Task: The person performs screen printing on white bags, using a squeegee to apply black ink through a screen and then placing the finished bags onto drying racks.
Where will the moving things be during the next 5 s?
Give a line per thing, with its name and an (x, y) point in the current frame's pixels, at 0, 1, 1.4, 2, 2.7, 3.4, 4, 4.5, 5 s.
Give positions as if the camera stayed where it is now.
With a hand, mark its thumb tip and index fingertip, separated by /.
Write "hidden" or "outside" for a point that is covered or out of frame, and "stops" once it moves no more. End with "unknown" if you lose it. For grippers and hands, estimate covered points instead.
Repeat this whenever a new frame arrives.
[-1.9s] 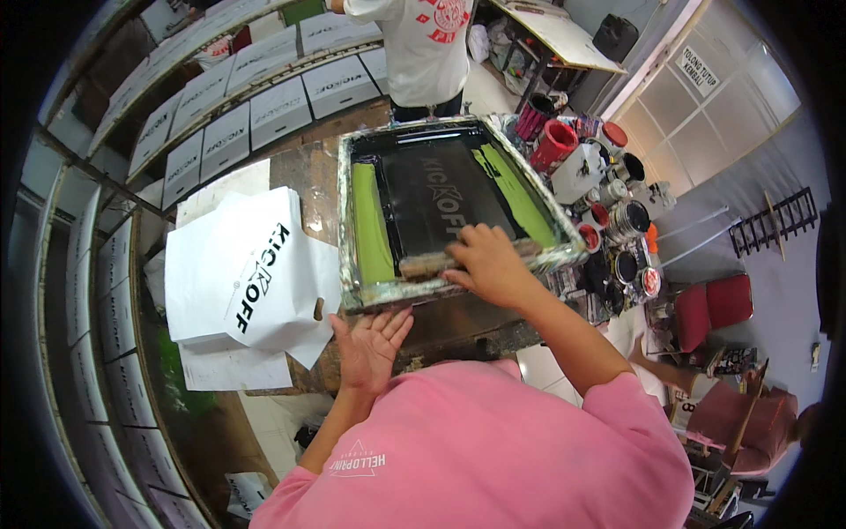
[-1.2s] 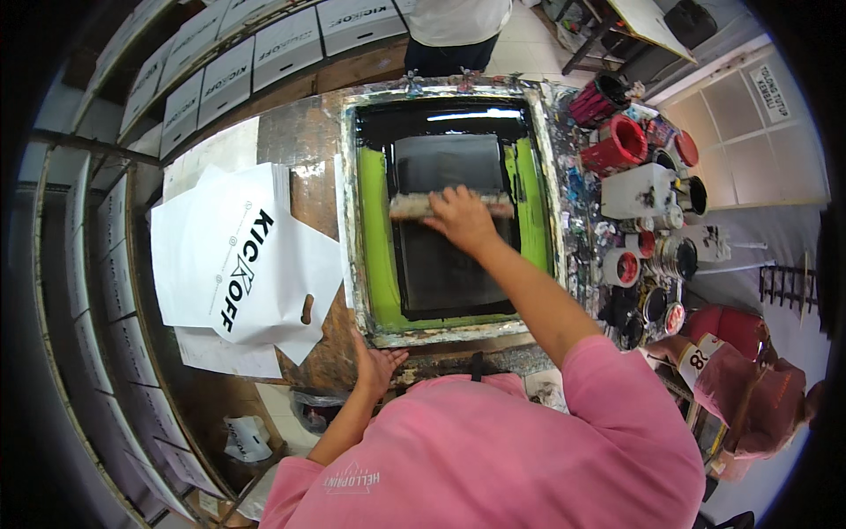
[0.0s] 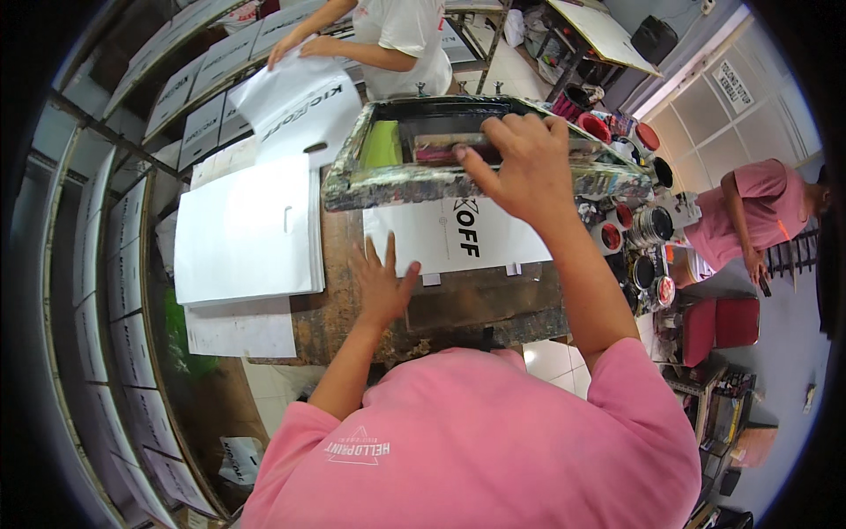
wooden squeegee: (486, 148) (470, 70) (485, 102) (492, 126) hidden hidden hidden (474, 125) (496, 211)
screen printing frame: (469, 149) (458, 102) (468, 123) (474, 132) (452, 143) (457, 107) (476, 122) (471, 141) (483, 177)
white plastic bag: (456, 234) (465, 185) (367, 225) (257, 280) stops
left hand: (418, 265)/(387, 234) (425, 213)/(408, 189) (281, 262)/(255, 236) (132, 362)/(119, 345) outside outside outside outside (358, 251)/(402, 224)
right hand: (463, 156)/(490, 141) (458, 70)/(495, 70) (461, 102)/(497, 100) (478, 128)/(508, 121) (464, 114)/(495, 106) (463, 91)/(479, 62) (464, 117)/(483, 84) (462, 127)/(492, 118) (480, 225)/(485, 180)

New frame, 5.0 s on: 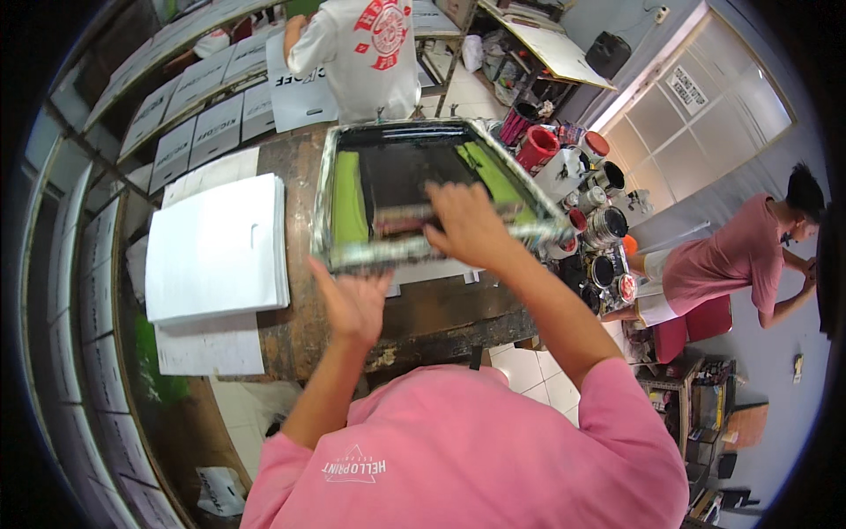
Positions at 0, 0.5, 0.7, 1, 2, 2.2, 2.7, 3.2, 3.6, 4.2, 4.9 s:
wooden squeegee: (443, 216) (414, 171) (402, 156) (406, 192) (444, 240) (448, 179) (427, 130) (422, 109) (425, 134) (437, 154) (441, 269)
screen printing frame: (430, 185) (413, 214) (413, 214) (413, 214) (428, 197) (430, 174) (423, 144) (416, 132) (404, 149) (406, 152) (420, 208)
white plastic bag: (430, 271) (430, 271) (430, 271) (430, 271) (430, 271) (430, 271) (430, 271) (414, 216) (282, 260) (237, 242) (237, 242)
left hand: (314, 257)/(355, 234) (335, 318)/(365, 332) (337, 325)/(366, 339) (335, 325)/(364, 336) (327, 301)/(357, 281) (388, 289)/(357, 261) (398, 304)/(357, 278) (347, 255)/(335, 237) (208, 295)/(189, 269) (309, 264)/(288, 246) (314, 301)/(358, 300)
right hand: (429, 230)/(431, 187) (407, 180)/(398, 168) (393, 166)/(385, 155) (393, 205)/(391, 188) (424, 252)/(434, 230) (420, 187)/(439, 174) (411, 134)/(436, 122) (414, 111)/(439, 102) (426, 137)/(446, 128) (439, 154)/(449, 121) (425, 283)/(427, 261)

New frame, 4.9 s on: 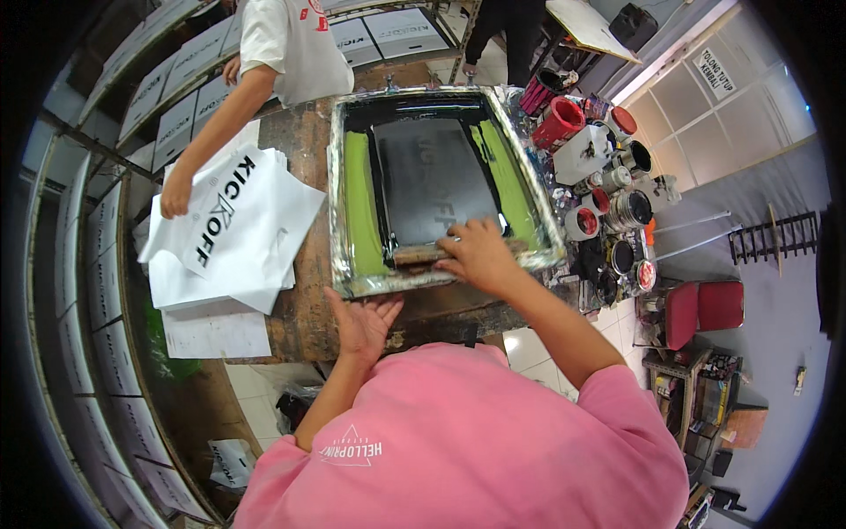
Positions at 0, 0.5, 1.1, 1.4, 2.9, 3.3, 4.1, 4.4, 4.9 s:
wooden squeegee: (457, 251) (436, 229) (426, 176) (461, 261) (435, 80) (438, 109) (416, 133) (420, 176) (446, 264)
screen printing frame: (436, 185) (428, 190) (428, 190) (438, 185) (419, 110) (421, 122) (428, 192) stops
white plastic bag: hidden hidden hidden hidden (346, 243) (255, 243) stops
left hand: (323, 286)/(369, 280) (341, 295)/(374, 310) (341, 303)/(377, 306) (327, 296)/(373, 287) (247, 277)/(225, 255) (192, 270)/(169, 253) (337, 298)/(365, 310) (334, 302)/(367, 309) (334, 291)/(364, 293)
right hand: (441, 265)/(443, 242) (423, 247)/(419, 224) (409, 185)/(419, 177) (442, 275)/(447, 256) (428, 83)/(457, 72) (437, 116)/(454, 78) (405, 139)/(399, 129) (411, 191)/(407, 170) (432, 280)/(435, 260)

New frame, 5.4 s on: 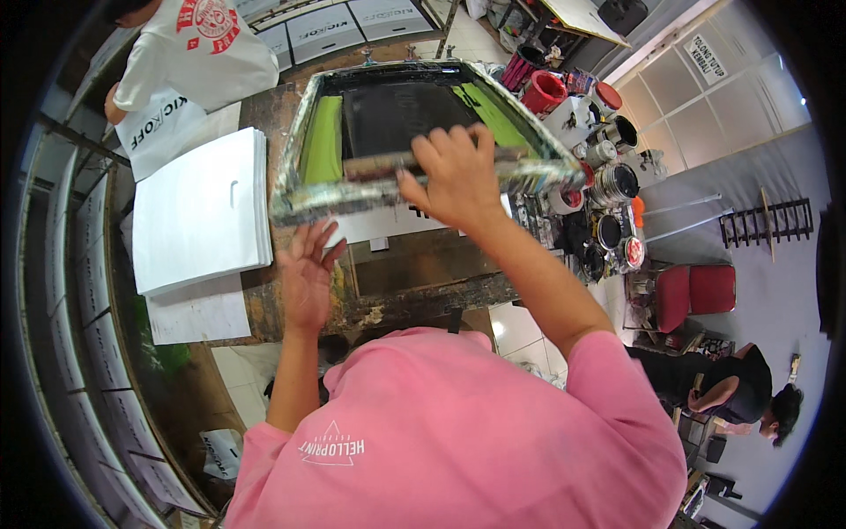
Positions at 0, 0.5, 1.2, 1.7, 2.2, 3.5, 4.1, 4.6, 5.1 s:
wooden squeegee: (434, 163) (405, 68) (389, 32) (422, 85) (425, 253) (425, 217) (407, 86) (391, 23) (399, 49)
screen printing frame: (414, 132) (406, 98) (394, 82) (426, 103) (403, 163) (410, 156) (410, 96) (392, 56) (397, 76)
white plastic bag: (386, 224) (386, 224) (301, 213) (224, 215) (224, 215) (224, 215) (224, 215) hidden hidden
white plastic bag: hidden hidden (412, 166) (412, 166) (412, 166) (412, 166) (412, 166) (409, 149) (261, 212)
left hand: (284, 249)/(310, 217) (380, 248)/(337, 226) (210, 251)/(186, 224) (275, 210)/(245, 176) (311, 264)/(349, 269) (301, 273)/(340, 272) (371, 251)/(333, 225) (348, 190)/(327, 169) (173, 262)/(152, 240)
right hand: (406, 176)/(420, 153) (387, 75)/(417, 62) (391, 32)/(417, 22) (409, 83)/(435, 27) (408, 270)/(407, 246) (401, 230)/(413, 211) (385, 91)/(416, 75) (373, 27)/(413, 16) (378, 57)/(416, 42)

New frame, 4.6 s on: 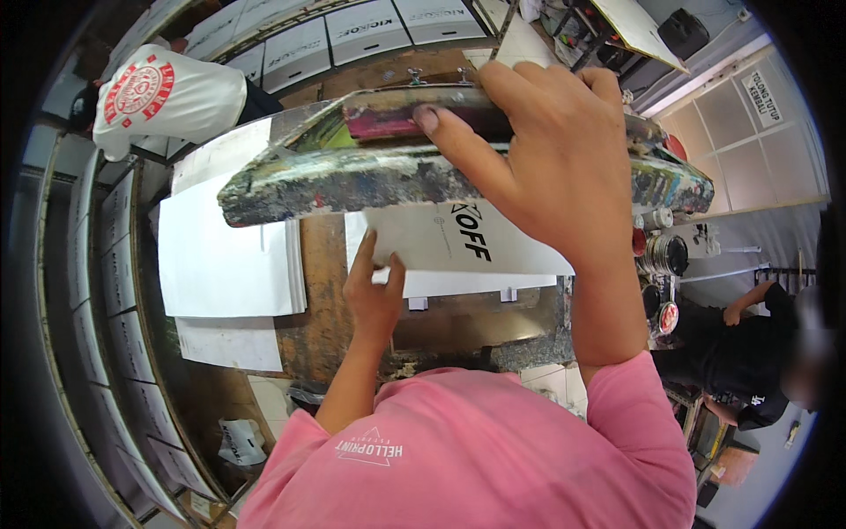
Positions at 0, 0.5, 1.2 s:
wooden squeegee: (463, 119) (471, 159) (465, 311)
screen printing frame: (456, 143) (460, 164) (453, 216)
white plastic bag: (463, 235) (295, 253) (254, 250)
left hand: (391, 259)/(368, 233) (202, 294)/(179, 271) (340, 316)/(381, 314)
right hand: (436, 127)/(494, 105) (441, 174)/(493, 144) (447, 329)/(449, 308)

